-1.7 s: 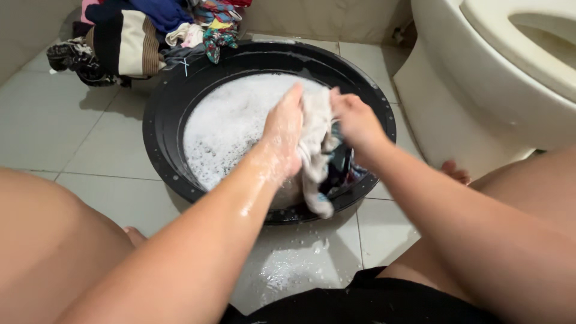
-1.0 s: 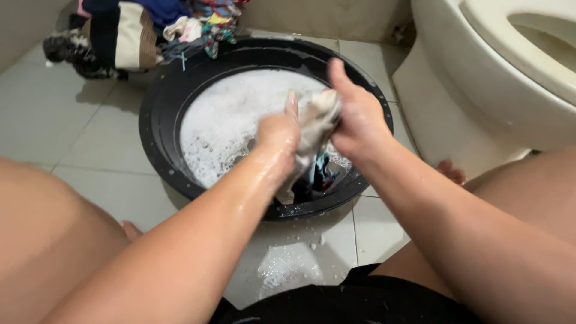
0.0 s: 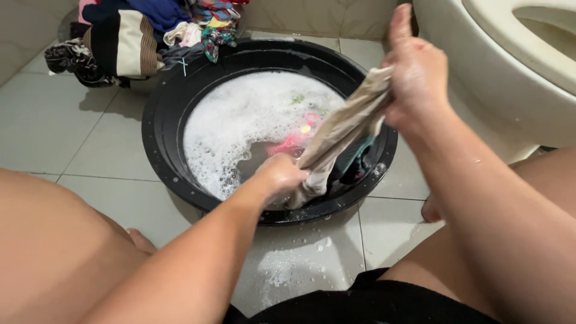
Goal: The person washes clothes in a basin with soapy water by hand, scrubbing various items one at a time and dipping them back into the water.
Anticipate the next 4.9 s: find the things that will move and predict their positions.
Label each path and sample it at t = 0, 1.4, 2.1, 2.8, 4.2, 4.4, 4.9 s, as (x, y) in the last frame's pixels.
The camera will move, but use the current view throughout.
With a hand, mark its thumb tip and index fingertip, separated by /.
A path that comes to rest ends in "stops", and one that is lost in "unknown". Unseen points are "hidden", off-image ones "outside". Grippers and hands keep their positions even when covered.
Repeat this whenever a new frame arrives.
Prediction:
beige and teal patterned garment: (342, 140) (285, 164) (341, 120) (318, 168) (298, 140) (316, 161) (266, 171)
left hand: (316, 174)/(303, 175) (297, 125)/(313, 130) (269, 95)/(276, 87) (294, 125)/(316, 129) (283, 103)/(306, 119) (306, 111)/(324, 129) (237, 166)/(222, 158)
right hand: (399, 17)/(394, 62) (274, 142)/(278, 150) (396, 52)/(362, 73) (291, 113)/(302, 127) (271, 142)/(279, 137) (305, 104)/(309, 114) (319, 156)/(331, 137)

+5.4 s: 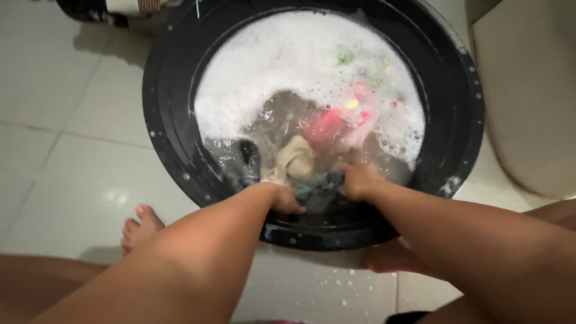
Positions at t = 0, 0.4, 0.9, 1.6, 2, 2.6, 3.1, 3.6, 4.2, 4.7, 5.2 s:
beige and teal patterned garment: (306, 176) (325, 120) (390, 99) (323, 153) (309, 104) hidden hidden hidden hidden hidden hidden
bright pink underwear with dark trim: (331, 121) (331, 121) (331, 121) (331, 121) (331, 121) (331, 121) (310, 136) (336, 155) (379, 173) (407, 114) (296, 152)
light pink printed garment: (358, 135) (358, 135) (358, 135) (358, 135) (358, 135) (358, 135) (358, 135) (358, 135) (358, 135) (358, 135) (309, 182)
small yellow soap piece: (352, 103) (352, 103) (352, 103) (352, 103) (352, 103) (352, 103) hidden hidden (419, 76) (390, 126) (372, 155)
left hand: (305, 215)/(295, 194) (315, 148)/(308, 145) (405, 77)/(395, 76) (348, 83)/(353, 97) (258, 95)/(260, 116) (267, 114)/(260, 109) (301, 196)/(291, 178) (314, 179)/(302, 181) (315, 110)/(327, 119) outside/(355, 15) (314, 173)/(307, 179)
right hand: (341, 193)/(331, 167) (356, 122)/(340, 107) (424, 63)/(384, 67) (328, 199)/(324, 166) (327, 65)/(328, 75) (354, 56)/(348, 63) (320, 170)/(313, 157) (341, 114)/(342, 125) (417, 78)/(399, 86) (423, 96)/(409, 95) (371, 144)/(361, 139)

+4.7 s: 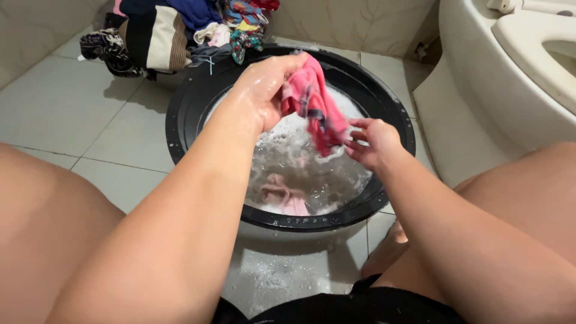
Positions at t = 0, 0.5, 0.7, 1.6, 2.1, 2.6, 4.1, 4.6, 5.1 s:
bright pink underwear with dark trim: (314, 102) (276, 157) stops
light pink printed garment: (284, 195) (288, 196) (286, 196) (281, 124) (328, 148) (344, 142) (322, 139) (327, 151) (318, 171)
small yellow soap piece: (345, 148) (337, 175) (335, 187) (312, 153) hidden hidden hidden hidden hidden
left hand: (300, 58)/(303, 69) (291, 190)/(285, 196) (291, 208)/(284, 213) (267, 118)/(282, 109) (308, 119)/(338, 130) (331, 116)/(348, 131) (307, 117)/(334, 122) (317, 126)/(333, 138) (304, 136)/(327, 142)
right hand: (360, 123)/(351, 123) (334, 165)/(327, 162) (332, 181)/(322, 176) (311, 146)/(301, 136) (315, 134)/(302, 138) (332, 127)/(306, 138) (315, 125)/(302, 130) (316, 145)/(302, 146) (314, 127)/(307, 139)

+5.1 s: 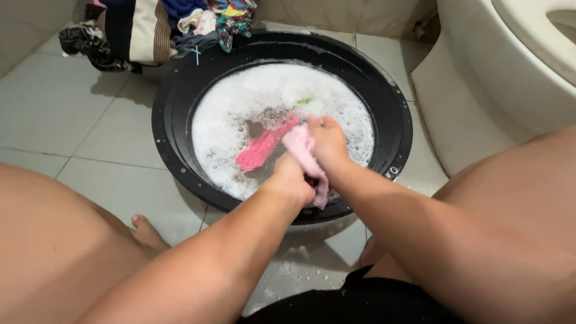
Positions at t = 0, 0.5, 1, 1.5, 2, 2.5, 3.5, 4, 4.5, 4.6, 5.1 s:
light pink printed garment: (306, 160) (305, 149) (302, 90) (313, 152) (312, 144) (276, 162) (315, 185) (320, 159) (319, 138) (312, 129) (282, 146)
small yellow soap piece: hidden hidden hidden (345, 131) (338, 150) (334, 162) (294, 115) stops
left hand: (293, 124)/(318, 129) (301, 118)/(316, 129) (263, 40)/(313, 59) (309, 128)/(317, 141) (324, 131)/(329, 141) (298, 164)/(297, 166) (299, 127)/(323, 132) (322, 103)/(331, 121) (300, 118)/(301, 130) (282, 82)/(289, 87) (295, 108)/(312, 121)
right hand: (303, 114)/(296, 127) (321, 118)/(298, 126) (333, 123)/(318, 118) (316, 129)/(300, 129) (340, 117)/(318, 119) (340, 159)/(340, 155) (283, 124)/(290, 133) (312, 123)/(316, 119) (357, 92)/(342, 91) (337, 112)/(330, 113) (265, 132)/(281, 140)

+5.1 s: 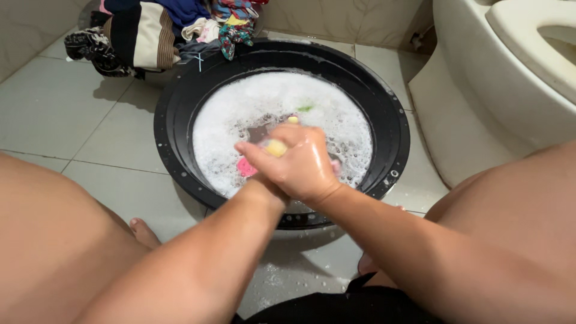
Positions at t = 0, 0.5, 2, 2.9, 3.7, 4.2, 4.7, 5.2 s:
light pink printed garment: (284, 151) (312, 179) (320, 158) (323, 176) (318, 142) (299, 114) (322, 190) (314, 122)
left hand: (296, 115)/(313, 127) (302, 121)/(327, 132) (293, 87)/(330, 108) (311, 130)/(324, 139) (312, 154)/(304, 154) (244, 79)/(276, 93) (311, 124)/(332, 132) (264, 100)/(257, 98)
right hand: (267, 137)/(283, 146) (303, 124)/(298, 133) (326, 106)/(339, 117) (298, 118)/(303, 132) (345, 98)/(342, 105) (345, 86)/(340, 93) (285, 129)/(282, 132) (390, 62)/(384, 93)

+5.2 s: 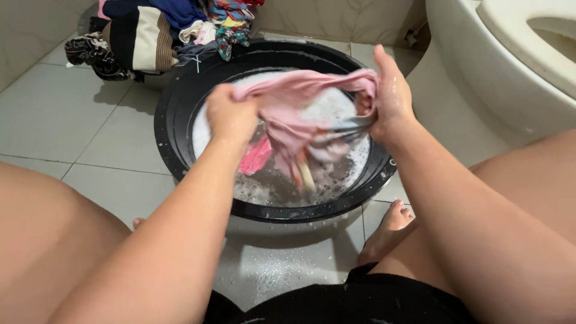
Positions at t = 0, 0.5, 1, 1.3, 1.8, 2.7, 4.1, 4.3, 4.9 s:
light pink printed garment: (304, 117) (271, 111) (288, 106) (299, 141) (282, 132) (292, 123) (310, 112) (279, 105) (335, 154)
left hand: (254, 97)/(248, 96) (235, 75)/(274, 75) (266, 95)/(291, 82) (259, 104)/(293, 120) (308, 109)/(328, 123) (269, 64)/(276, 77) (290, 69)/(320, 76) (249, 44)/(282, 40) (304, 116)/(328, 129)
right hand: (376, 54)/(371, 86) (306, 152)/(296, 133) (324, 94)/(311, 95) (294, 105)/(294, 109) (270, 120)/(276, 127) (321, 129)/(307, 132) (346, 59)/(330, 90) (306, 106)/(282, 123) (265, 118)/(276, 132)

